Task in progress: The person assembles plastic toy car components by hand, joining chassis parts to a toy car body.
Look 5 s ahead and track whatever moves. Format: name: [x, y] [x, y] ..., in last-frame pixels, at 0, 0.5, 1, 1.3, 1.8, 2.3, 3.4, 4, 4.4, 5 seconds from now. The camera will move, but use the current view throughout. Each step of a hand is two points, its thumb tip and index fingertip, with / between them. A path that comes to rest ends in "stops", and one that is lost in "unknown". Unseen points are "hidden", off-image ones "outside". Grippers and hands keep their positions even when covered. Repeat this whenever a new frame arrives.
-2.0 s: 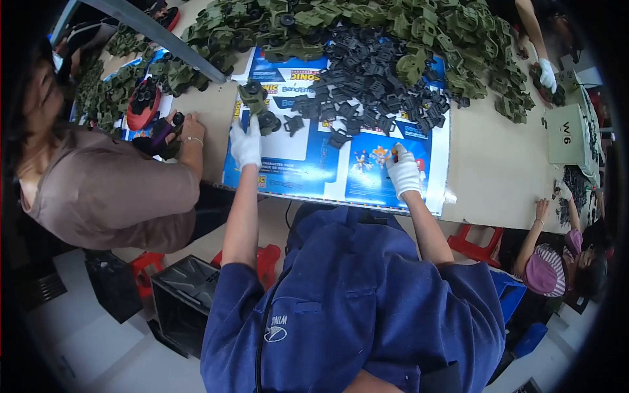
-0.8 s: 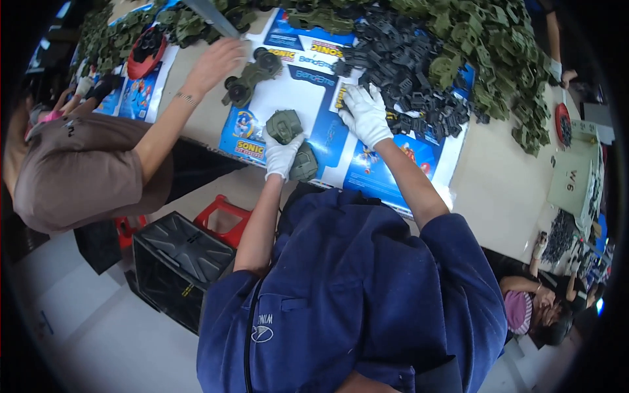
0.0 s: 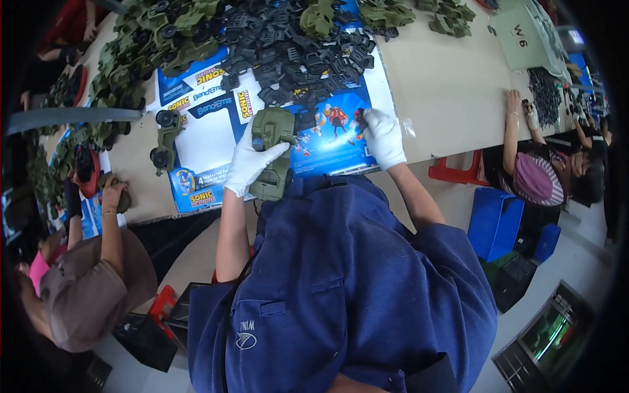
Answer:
olive green toy car: [272, 152] [284, 136] [323, 154] [324, 156] [323, 150] [314, 157] [461, 50] [461, 50] hidden hidden
olive green toy car: [167, 140] [167, 140] [167, 140] [167, 140] [167, 140] [167, 140] [177, 145] [229, 149] [228, 152] [242, 152]
black plastic grille part: [361, 118] [362, 115] [338, 93] [340, 95] [326, 90] [315, 101] hidden hidden hidden hidden
black plastic grille part: hidden hidden hidden hidden hidden hidden hidden hidden [345, 82] [361, 114]
left hand: [286, 146]/[268, 115] [297, 129]/[274, 99] [341, 140]/[321, 109] [343, 140]/[324, 110] [322, 131]/[298, 92] [314, 118]/[309, 94] [187, 139]/[172, 133] [245, 143]/[200, 136] [238, 145]/[222, 133] [250, 143]/[238, 125]
right hand: [368, 124]/[364, 112] [361, 124]/[364, 104] [360, 94]/[329, 90] [363, 98]/[333, 91] [331, 148]/[325, 82] [313, 124]/[327, 90] [368, 111]/[370, 105] [353, 88]/[355, 70] [349, 90]/[354, 72] [371, 137]/[367, 115]

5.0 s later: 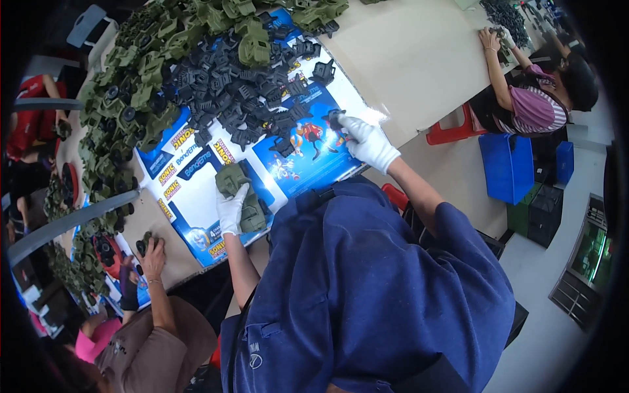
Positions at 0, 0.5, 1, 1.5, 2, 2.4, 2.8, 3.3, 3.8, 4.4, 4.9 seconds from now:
olive green toy car: [241, 196] [247, 199] [254, 197] [259, 199] [255, 205] [258, 213] [278, 212] [282, 215] [279, 207] [281, 203] [283, 211]
black plastic grille part: [336, 120] [336, 119] [330, 131] [321, 134] [316, 138] [302, 133] [287, 139] [287, 143] [281, 135] [278, 139] [259, 153]
left hand: [245, 185]/[229, 172] [259, 183]/[238, 172] [267, 184]/[244, 166] [275, 186]/[247, 163] [272, 187]/[247, 166] [280, 197]/[255, 171] [299, 191]/[282, 168] [299, 192]/[288, 171] [293, 183]/[281, 164] [294, 185]/[283, 165] [252, 186]/[243, 142]
right hand: [354, 138]/[341, 120] [330, 129]/[334, 111] [330, 142]/[328, 107] [333, 127]/[315, 124] [333, 145]/[312, 125] [313, 143]/[298, 119] [302, 142]/[281, 131] [301, 155]/[281, 138] [298, 137]/[275, 127] [297, 142]/[274, 129] [287, 195]/[260, 132]

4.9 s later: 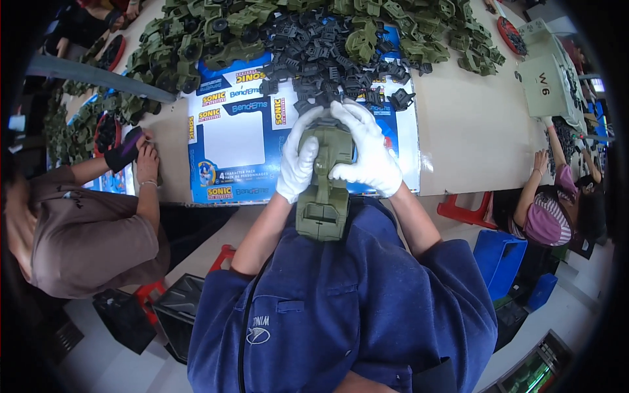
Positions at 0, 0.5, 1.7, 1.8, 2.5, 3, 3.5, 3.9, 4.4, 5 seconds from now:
olive green toy car: [325, 182] [329, 182] [525, 89] [525, 89] hidden hidden hidden hidden hidden hidden
olive green toy car: [234, 52] [234, 52] [251, 64] [264, 101] [254, 126] [258, 134] [320, 180] [324, 183] [334, 168] [325, 182]
black plastic grille part: [401, 99] [401, 99] [401, 99] [401, 99] [384, 150] [388, 156] [355, 121] [357, 128] [347, 110] [327, 126]
left hand: [316, 143]/[317, 105] [326, 131]/[331, 122] [244, 93]/[223, 67] [245, 133]/[232, 99] [269, 123]/[230, 126] [264, 124]/[243, 114] [337, 167]/[332, 136] [342, 171]/[338, 139] [351, 157]/[332, 123] [318, 137]/[321, 124]
right hand: [327, 173]/[339, 106] [329, 154]/[347, 121] [412, 121]/[411, 120] [416, 107]/[419, 109] [386, 162]/[384, 146] [397, 160]/[385, 147] [366, 134]/[348, 121] [369, 140]/[351, 124] [353, 162]/[346, 105] [323, 157]/[337, 117]

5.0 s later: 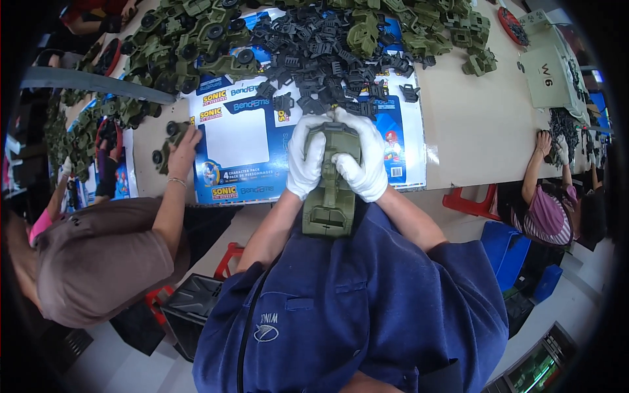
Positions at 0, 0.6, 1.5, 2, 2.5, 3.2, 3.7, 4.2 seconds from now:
olive green toy car: [331, 180] [482, 102] hidden hidden hidden hidden hidden hidden
olive green toy car: [230, 64] [247, 119] [275, 168] [314, 167] [293, 173] [302, 177] [325, 174] [327, 178]
black plastic grille part: [409, 93] [409, 93] [410, 118] [389, 133] [358, 137] [369, 138] [362, 120] [355, 126]
left hand: [324, 137]/[327, 122] [237, 133]/[235, 103] [286, 157]/[275, 140] [327, 151]/[321, 132] [305, 155]/[299, 144] [317, 164]/[308, 141] [344, 165]/[337, 133] [346, 169]/[341, 139]
right hand: [330, 157]/[343, 116] [453, 124]/[453, 123] [406, 138]/[406, 117] [399, 120]/[398, 106] [373, 138]/[363, 129] [376, 146]/[364, 128] [373, 125]/[354, 109] [376, 137]/[353, 118]

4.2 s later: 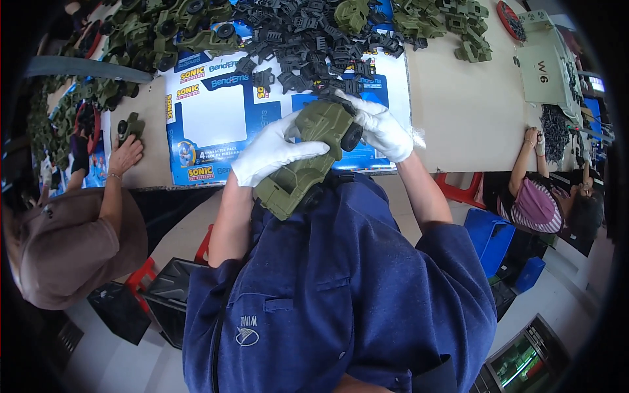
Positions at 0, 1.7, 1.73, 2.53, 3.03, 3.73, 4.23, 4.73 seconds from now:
olive green toy car: [307, 157] [465, 75] [465, 75] [465, 75] hidden hidden hidden hidden
olive green toy car: [210, 40] [209, 41] [210, 42] [267, 150] [281, 143] [317, 154] [318, 154] [328, 140]
black plastic grille part: hidden [317, 114] [317, 114] [358, 134] [353, 108] [345, 105] [347, 102] [341, 84]
left hand: [326, 148]/[322, 115] [219, 57]/[218, 28] [220, 58]/[219, 29] [277, 131]/[255, 115] [294, 140]/[289, 105] [331, 150]/[324, 116] [330, 146]/[326, 113] [334, 130]/[317, 100]
right hand: [360, 114]/[336, 94] [383, 109]/[391, 101] [371, 112]/[378, 103] [365, 123]/[368, 119] [357, 120]/[353, 100] [365, 114]/[340, 93] [367, 111]/[341, 88] [335, 135]/[344, 75]

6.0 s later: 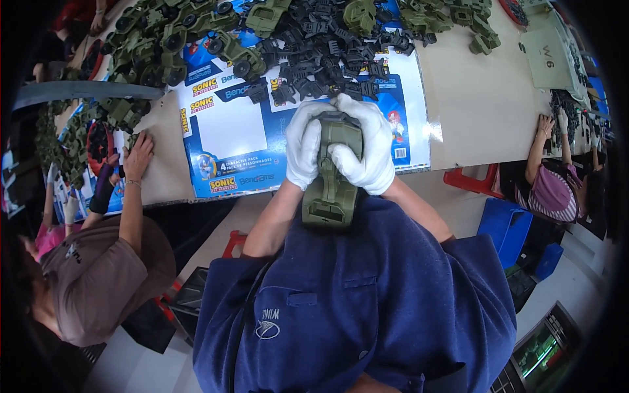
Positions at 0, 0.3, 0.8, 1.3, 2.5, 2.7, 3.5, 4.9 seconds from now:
olive green toy car: [334, 171] [339, 166] [339, 135] [332, 166] [369, 176] [340, 162] [345, 157] [345, 167]
black plastic grille part: [334, 116] [338, 108] [350, 106] [354, 146] [378, 119] [390, 104] [382, 90] [348, 98]
left hand: [318, 121]/[331, 112] [313, 118]/[331, 101] [356, 178]/[332, 94] [344, 189]/[358, 129] [366, 200]/[367, 116] [361, 189]/[338, 103] [370, 152]/[350, 100] [345, 137]/[336, 93]
right hand: [331, 146]/[345, 104] [339, 145]/[357, 96] [375, 165]/[365, 96] [354, 183]/[345, 104] [389, 100]/[374, 108] [407, 87]/[387, 86] [397, 108]/[372, 81] [359, 160]/[357, 84]

